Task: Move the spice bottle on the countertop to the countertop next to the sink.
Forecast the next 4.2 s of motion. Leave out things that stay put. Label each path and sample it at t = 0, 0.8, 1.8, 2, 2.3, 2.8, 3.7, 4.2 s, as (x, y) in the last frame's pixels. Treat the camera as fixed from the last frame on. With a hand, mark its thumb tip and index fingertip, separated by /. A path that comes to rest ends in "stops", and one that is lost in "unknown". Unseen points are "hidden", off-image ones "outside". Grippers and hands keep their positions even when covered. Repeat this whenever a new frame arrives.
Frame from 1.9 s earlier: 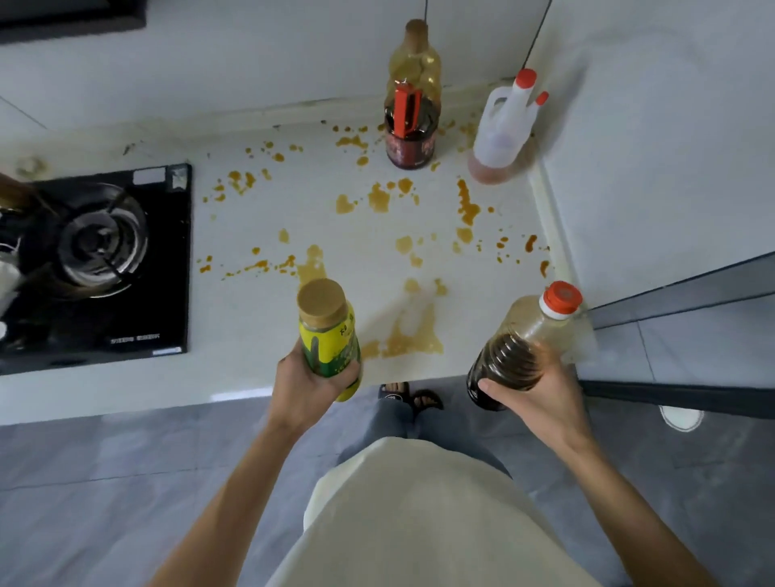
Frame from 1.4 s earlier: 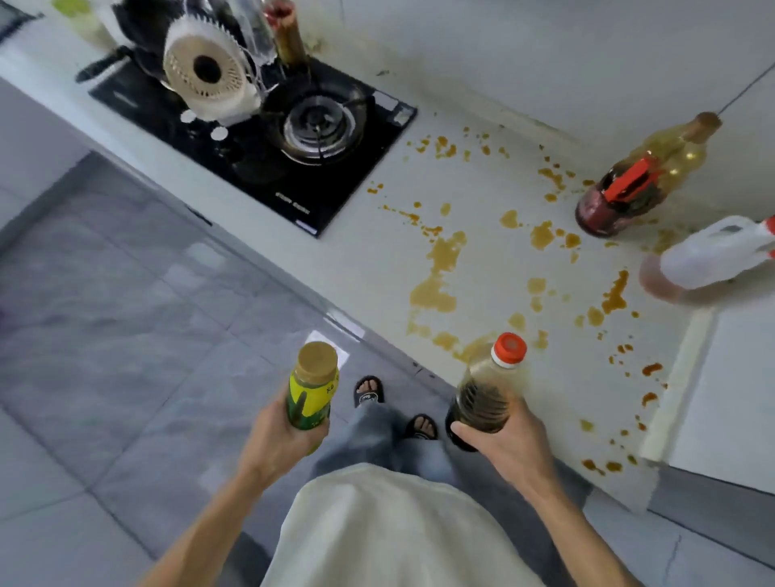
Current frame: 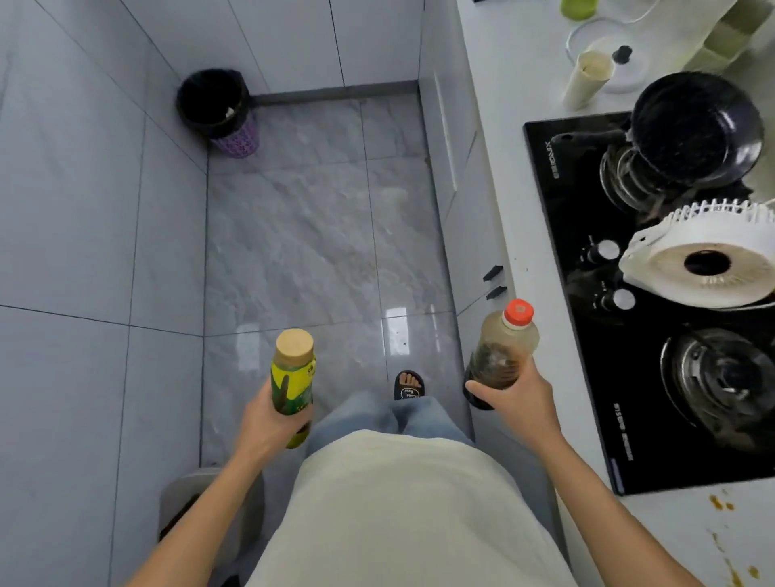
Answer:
yellow-green labeled bottle with tan cap: (292, 385) (292, 243) (267, 128) (282, 90) (317, 30) outside outside outside
clear dark-sauce bottle with red cap: (499, 355) (462, 218) (428, 43) (433, 41) (446, 42) outside outside outside
left hand: (312, 410)/(296, 386) (295, 216)/(283, 194) (278, 65)/(268, 50) (284, 18)/(279, 8) outside outside outside outside
right hand: (466, 384)/(498, 351) (415, 198)/(446, 183) outside outside outside outside outside outside

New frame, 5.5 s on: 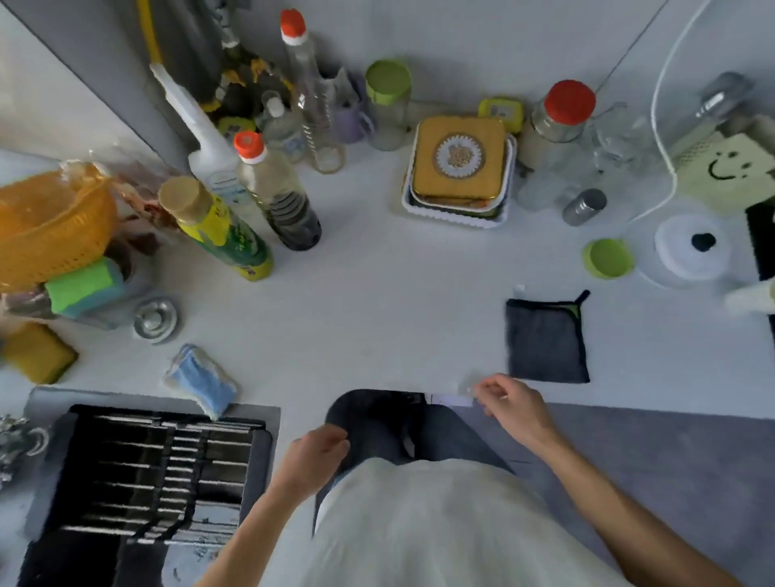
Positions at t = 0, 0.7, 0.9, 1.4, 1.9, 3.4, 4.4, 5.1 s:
left hand: (341, 446)/(350, 452) (540, 461)/(530, 468) (560, 467)/(553, 473) (614, 447)/(614, 462) outside outside outside outside
right hand: (478, 389)/(476, 396) outside outside outside outside outside outside outside

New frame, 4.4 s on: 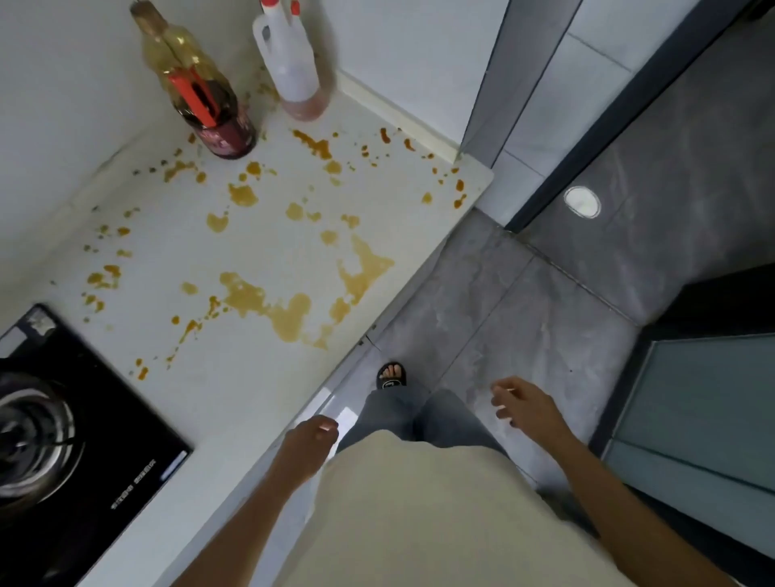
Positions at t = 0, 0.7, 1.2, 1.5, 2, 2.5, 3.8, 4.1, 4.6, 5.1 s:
large oil bottle with red handle: (197, 90) (197, 90) (197, 90) (195, 91) (192, 90) (213, 132) (347, 482) outside outside outside
white plastic jug with red caps: (291, 61) (291, 61) (291, 61) (294, 66) (296, 64) (322, 87) (358, 278) (316, 377) (290, 503) (207, 577)
left hand: (328, 435)/(336, 435) (356, 327)/(362, 320) (268, 171)/(253, 174) (248, 122)/(189, 123) (247, 104)/(187, 108) (269, 150)/(207, 152) (398, 440)/(352, 494) (462, 527)/outside outside outside
right hand: (499, 390)/(493, 392) (472, 238)/(470, 244) (330, 115)/(338, 96) (286, 96)/(308, 54) (280, 99)/(295, 62) (319, 131)/(319, 92) (391, 308)/(364, 279) (363, 401)/(309, 376) (336, 534)/(288, 511) outside

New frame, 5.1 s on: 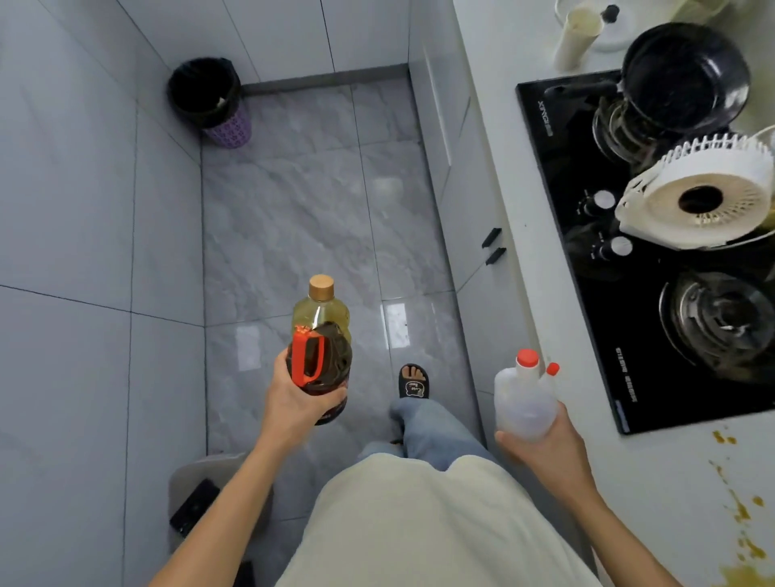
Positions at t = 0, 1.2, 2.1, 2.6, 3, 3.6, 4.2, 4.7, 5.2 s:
large oil bottle with red handle: (320, 349) (287, 93) (251, 2) outside outside outside outside outside outside
white plastic jug with red caps: (526, 398) (456, 135) outside outside outside outside outside outside outside
left hand: (348, 392)/(301, 350) (308, 132)/(275, 109) (271, 34)/(244, 16) outside outside outside outside outside outside
right hand: (499, 440)/(526, 408) (435, 160)/(453, 149) outside outside outside outside outside outside outside

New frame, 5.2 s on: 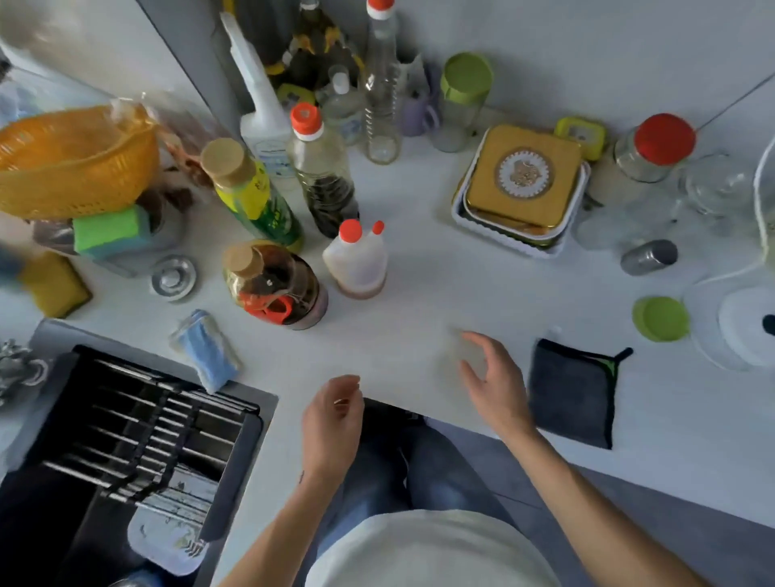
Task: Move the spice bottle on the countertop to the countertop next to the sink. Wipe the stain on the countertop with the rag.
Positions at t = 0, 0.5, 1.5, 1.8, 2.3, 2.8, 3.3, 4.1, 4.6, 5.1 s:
dark gray rag with green corner: (574, 392) (571, 388) (572, 561) outside outside outside outside outside outside outside
left hand: (355, 394)/(360, 379) (488, 391)/(497, 354) (450, 464)/(455, 467) (552, 536)/(538, 539) (592, 529)/(586, 539) (773, 582)/(752, 583) outside outside outside outside
right hand: (464, 363)/(467, 336) (517, 388)/(567, 364) (585, 563)/(588, 570) outside outside outside outside outside outside outside

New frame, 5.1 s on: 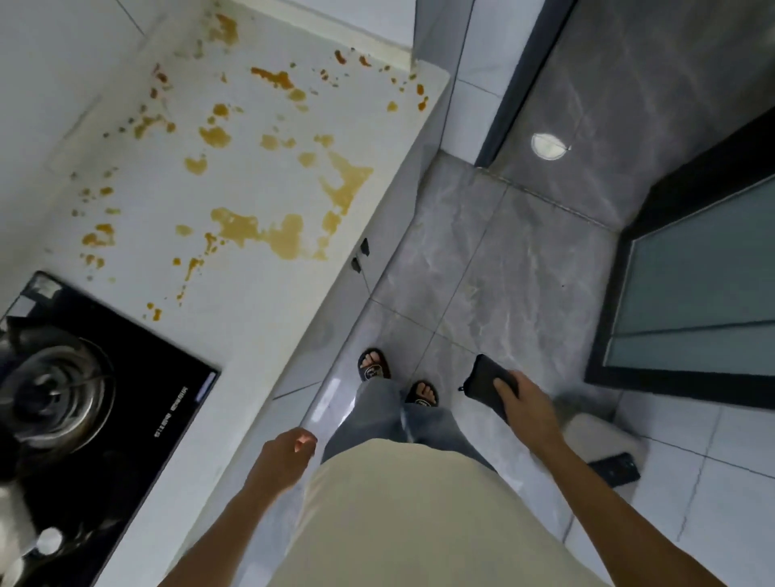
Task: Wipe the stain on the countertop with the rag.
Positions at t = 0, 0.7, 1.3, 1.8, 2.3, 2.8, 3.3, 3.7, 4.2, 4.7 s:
dark gray rag with green corner: (489, 385) (346, 237) (308, 253) (321, 238) (346, 197) (309, 194) (283, 198) (246, 212) (215, 235) (175, 295)
left hand: (309, 444)/(313, 449) (282, 319)/(287, 309) (301, 302)/(262, 282) (300, 298)/(257, 284) (300, 299)/(257, 283) (299, 300)/(257, 284) (292, 293)/(254, 283) (283, 302)/(245, 296) (285, 325)/(248, 321) (284, 325)/(248, 320)
right hand: (498, 383)/(497, 387) (353, 229)/(352, 223) (304, 282)/(287, 254) (321, 269)/(298, 240) (341, 228)/(326, 198) (306, 223)/(287, 195) (283, 232)/(260, 201) (244, 245)/(219, 219) (216, 270)/(187, 247) (182, 330)/(147, 317)

